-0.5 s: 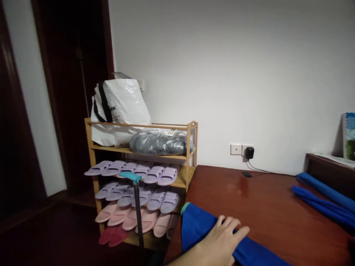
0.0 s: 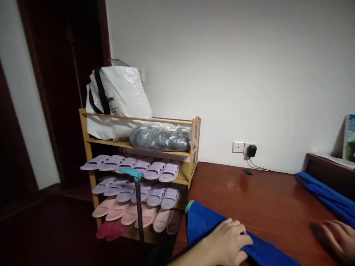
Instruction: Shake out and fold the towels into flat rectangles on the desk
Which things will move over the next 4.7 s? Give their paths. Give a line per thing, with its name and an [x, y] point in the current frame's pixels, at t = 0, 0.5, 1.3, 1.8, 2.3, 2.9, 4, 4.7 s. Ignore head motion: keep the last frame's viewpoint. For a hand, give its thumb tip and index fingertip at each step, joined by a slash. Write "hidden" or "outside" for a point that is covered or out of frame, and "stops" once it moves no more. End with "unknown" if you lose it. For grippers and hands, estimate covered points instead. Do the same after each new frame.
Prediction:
blue towel with green trim: [236, 242] [237, 239] [241, 230] [248, 230] [287, 235] [271, 257] outside [268, 247]
left hand: [249, 258]/[250, 248] [247, 255]/[250, 230] [230, 212]/[231, 214] [255, 257]/[260, 252] outside outside outside [196, 231]/[198, 217]

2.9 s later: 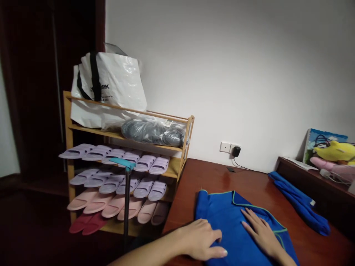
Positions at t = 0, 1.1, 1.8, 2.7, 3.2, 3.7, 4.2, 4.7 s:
blue towel with green trim: [241, 231] [236, 250] [240, 227] [237, 228] [235, 229] [232, 233] [229, 236] [225, 220]
left hand: [224, 259]/[219, 242] outside/[202, 247] [183, 215]/[185, 205] [162, 201]/[165, 194] [185, 254]/[195, 224] [160, 265]/[176, 239] [191, 215]/[190, 200] [195, 205]/[193, 193]
right hand: [244, 225]/[241, 211] [260, 234]/[256, 223] [264, 209]/[266, 204] unknown

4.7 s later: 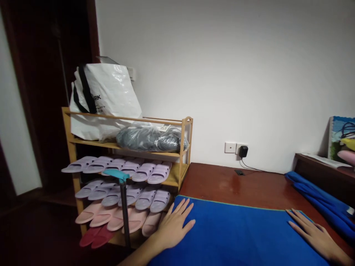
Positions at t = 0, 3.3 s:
blue towel with green trim: [236, 238] [260, 254]
left hand: [195, 222]/[194, 205] outside/[207, 237]

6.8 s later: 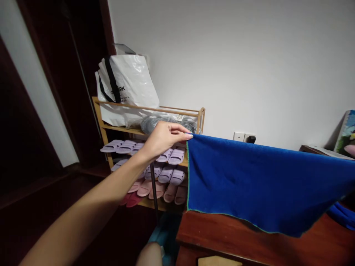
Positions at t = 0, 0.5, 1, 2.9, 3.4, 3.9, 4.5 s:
blue towel with green trim: [263, 181] [259, 210] [246, 216] hidden [234, 208] [235, 218] [226, 213]
left hand: [194, 137]/[191, 135] [170, 152]/[165, 155] [196, 169]/[190, 172] unknown

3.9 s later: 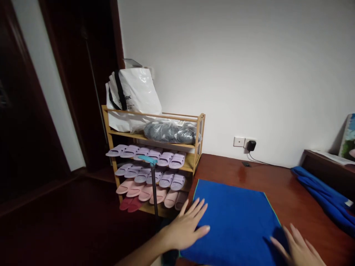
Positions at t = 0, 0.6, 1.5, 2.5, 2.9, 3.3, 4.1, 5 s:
blue towel with green trim: [233, 223] [227, 217] [227, 202] [235, 201] [235, 198] [234, 197] [231, 194] [225, 173]
left hand: [208, 229]/[211, 205] [215, 181]/[212, 175] [215, 174]/[216, 169] unknown
right hand: [275, 248]/[271, 234] [247, 189]/[252, 183] [243, 181]/[248, 176] [245, 219]/[245, 202] [250, 216]/[251, 202] unknown

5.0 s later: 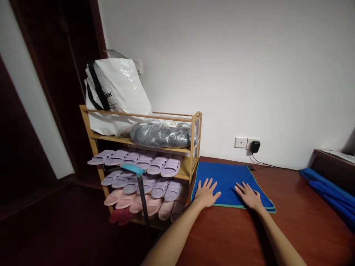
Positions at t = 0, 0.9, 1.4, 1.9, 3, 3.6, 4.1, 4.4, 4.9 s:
blue towel with green trim: [227, 184] [227, 183] [226, 179] [226, 176] [226, 179] stops
blue towel with white tag: [336, 201] [336, 201] [336, 201] [336, 201] outside outside outside outside outside
right hand: [237, 188]/[238, 184] [230, 195]/[233, 185] unknown

